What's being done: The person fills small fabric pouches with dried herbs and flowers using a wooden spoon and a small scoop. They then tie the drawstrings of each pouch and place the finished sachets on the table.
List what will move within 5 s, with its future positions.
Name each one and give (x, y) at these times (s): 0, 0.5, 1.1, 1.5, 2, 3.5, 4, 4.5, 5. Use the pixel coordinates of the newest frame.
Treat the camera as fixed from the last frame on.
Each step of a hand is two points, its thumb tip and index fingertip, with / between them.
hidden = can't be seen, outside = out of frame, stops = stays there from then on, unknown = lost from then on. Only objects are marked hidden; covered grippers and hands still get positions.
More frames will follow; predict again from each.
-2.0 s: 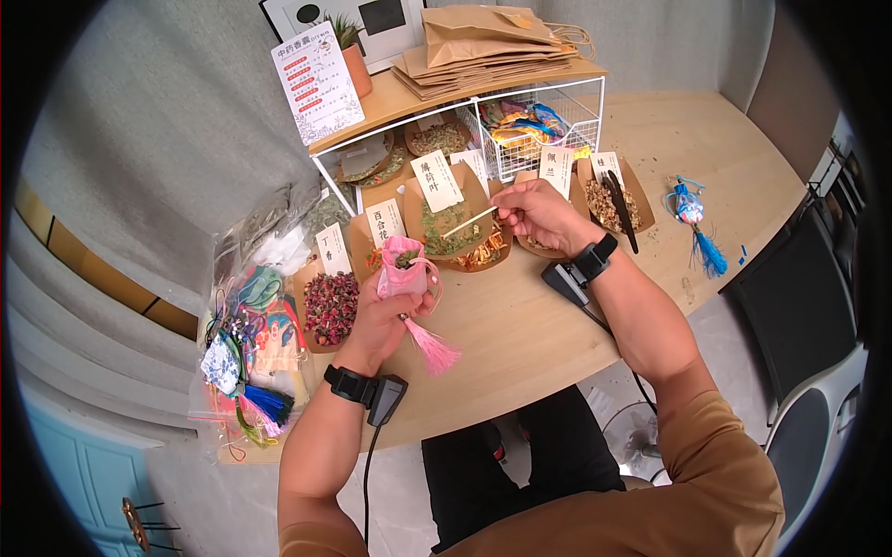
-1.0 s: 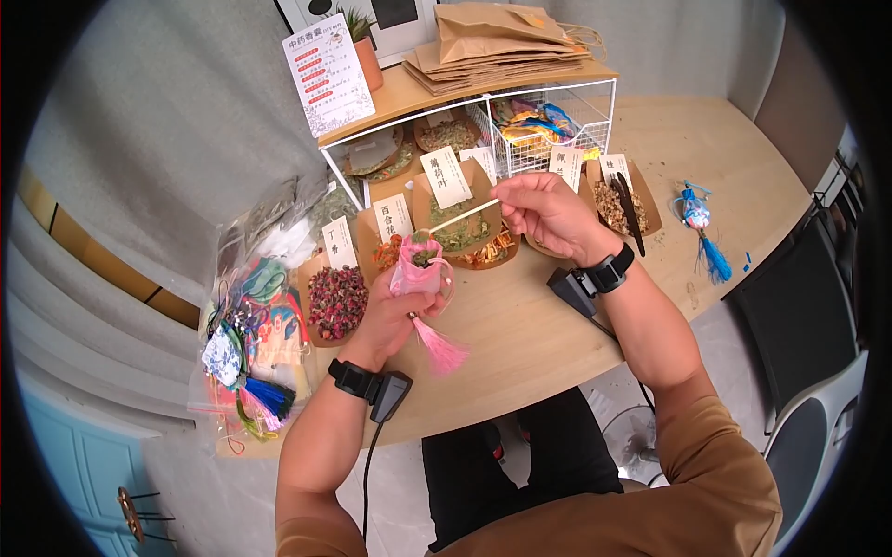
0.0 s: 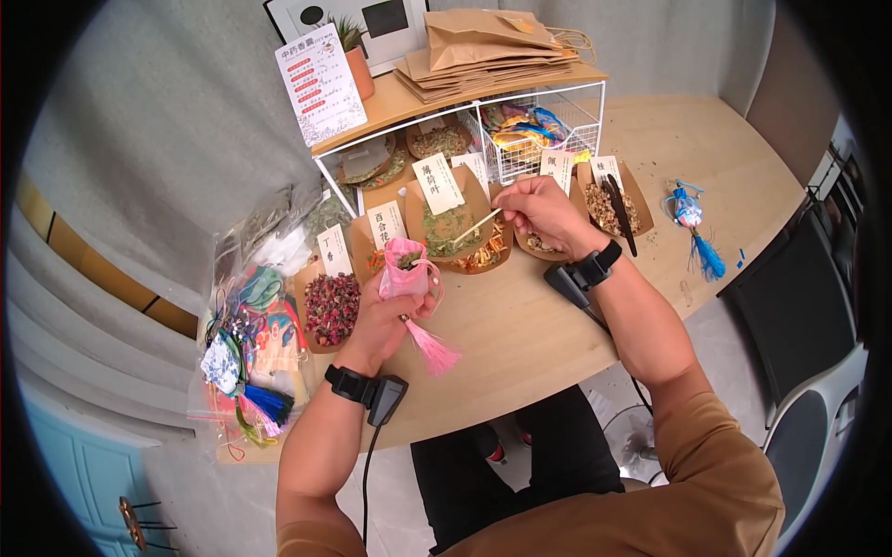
small pale wooden spoon: (477, 226) (471, 226) (470, 213) (457, 217) (463, 201) (475, 222) (468, 229) (467, 224) (466, 205)
right hand: (499, 199)/(500, 207) (498, 203)/(495, 207) (503, 192)/(500, 195) (497, 193)/(488, 195) (504, 179)/(496, 183) (498, 196)/(496, 202) (493, 207)/(494, 211) (496, 202)/(493, 206) (505, 188)/(497, 191)

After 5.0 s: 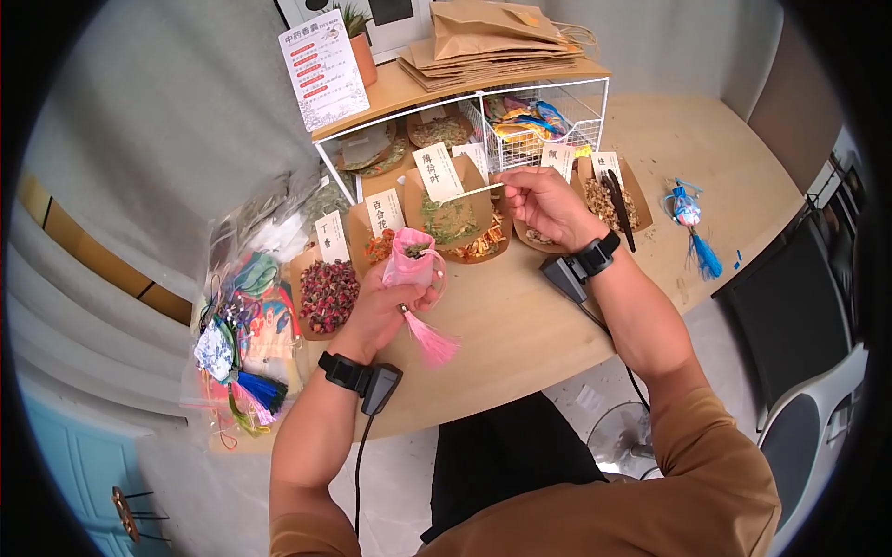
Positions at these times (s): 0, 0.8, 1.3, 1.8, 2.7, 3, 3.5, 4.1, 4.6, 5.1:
small pale wooden spoon: (467, 194) (463, 200) (464, 197) (470, 208) (467, 219) (467, 216) (466, 206) (448, 214) (462, 210) (468, 203)
right hand: (507, 178)/(498, 181) (495, 181)/(488, 185) (493, 186)/(487, 191) (498, 188)/(495, 195) (494, 199)/(497, 204) (494, 198)/(497, 202) (499, 189)/(499, 192) (492, 197)/(480, 194) (491, 190)/(489, 198) (495, 188)/(496, 196)

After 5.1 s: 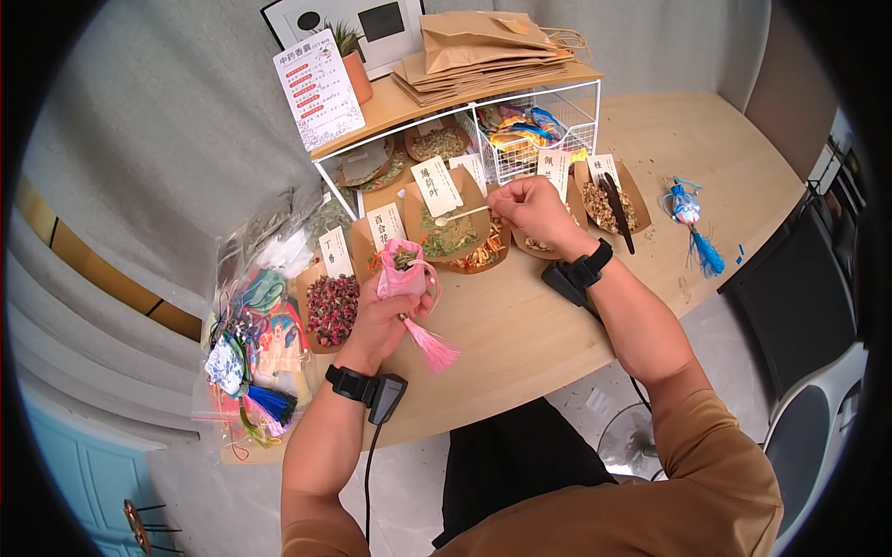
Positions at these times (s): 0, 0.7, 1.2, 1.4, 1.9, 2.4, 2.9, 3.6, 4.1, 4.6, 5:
small pale wooden spoon: (466, 214) (458, 226) (466, 233) (466, 232) (466, 223) (458, 212) (442, 240) (468, 190) (469, 191) (475, 215) (473, 210)
right hand: (491, 198)/(493, 205) (488, 212)/(491, 220) (490, 211)/(496, 220) (490, 211)/(497, 219) (493, 205)/(494, 208) (495, 193)/(492, 197) (490, 217)/(477, 212) (506, 171)/(497, 176) (505, 176)/(495, 177) (502, 195)/(504, 203) (508, 191)/(499, 192)

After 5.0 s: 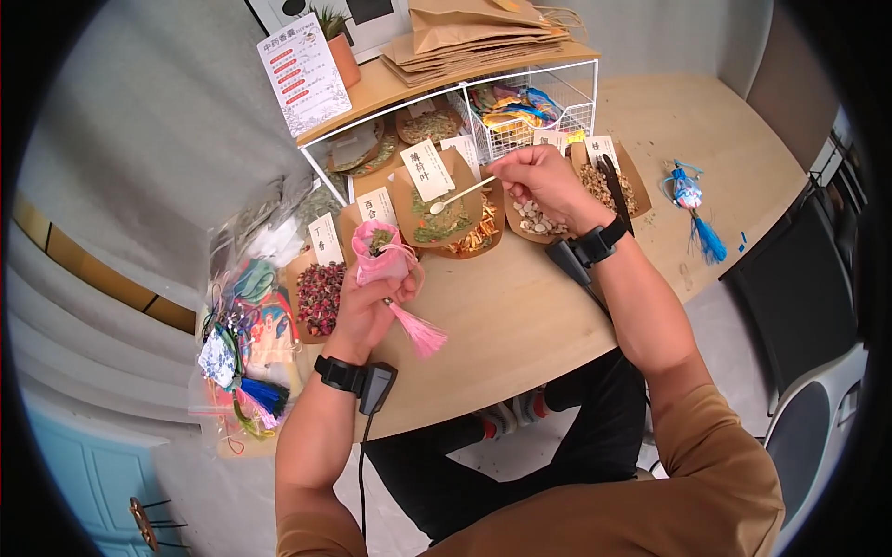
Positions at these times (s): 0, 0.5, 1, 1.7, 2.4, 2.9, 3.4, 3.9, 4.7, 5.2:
small pale wooden spoon: (464, 192) (479, 201) (461, 208) (463, 213) (461, 209) (456, 189) (436, 194) (460, 197) (453, 202) (452, 202)
right hand: (500, 172)/(491, 173) (498, 164)/(504, 174) (484, 182)/(486, 190) (486, 190)/(490, 197) (486, 189)/(491, 193) (491, 171)/(488, 176) (487, 171)/(478, 174) (489, 179)/(490, 189) (480, 185)/(482, 194) (481, 186)/(483, 198)

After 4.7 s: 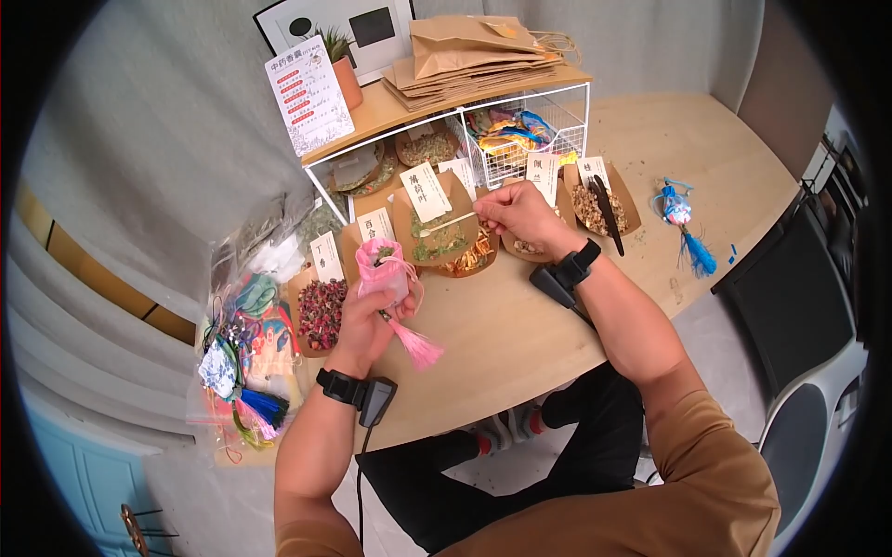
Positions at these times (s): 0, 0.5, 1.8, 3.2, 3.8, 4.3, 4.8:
left hand: (389, 293)/(407, 273) (390, 292)/(406, 277) (407, 297)/(417, 281) (391, 293)/(405, 273) (392, 294)/(404, 272) (405, 296)/(417, 278) (403, 298)/(413, 275)

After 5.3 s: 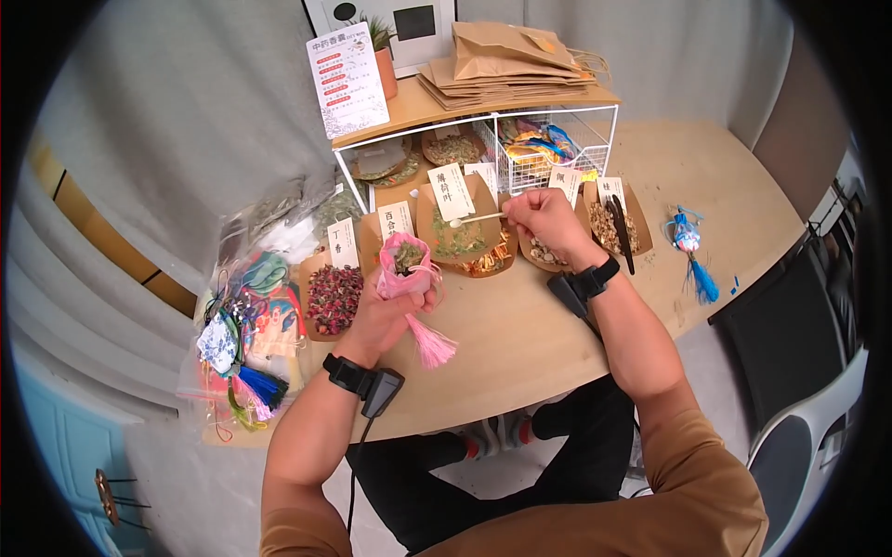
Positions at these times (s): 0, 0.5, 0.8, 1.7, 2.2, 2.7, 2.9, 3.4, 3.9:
pink drawstring pouch with tassel: (406, 274) (407, 286) (421, 293) (450, 317) (455, 319) (448, 304) stops
left hand: (420, 297)/(427, 270) (425, 305)/(423, 262) (443, 314)/(440, 270) (425, 317)/(428, 309) (435, 325)/(422, 316) (440, 311)/(434, 278) (441, 312)/(435, 285) (436, 308)/(434, 291) (437, 312)/(432, 299)
right hand: (507, 205)/(507, 216) (501, 220)/(501, 205) (458, 302)/(444, 286) (484, 305)/(487, 300) (481, 302)/(483, 296) (475, 290)/(476, 286) (476, 289)/(479, 285) (474, 290)/(477, 286) (470, 301)/(462, 280)

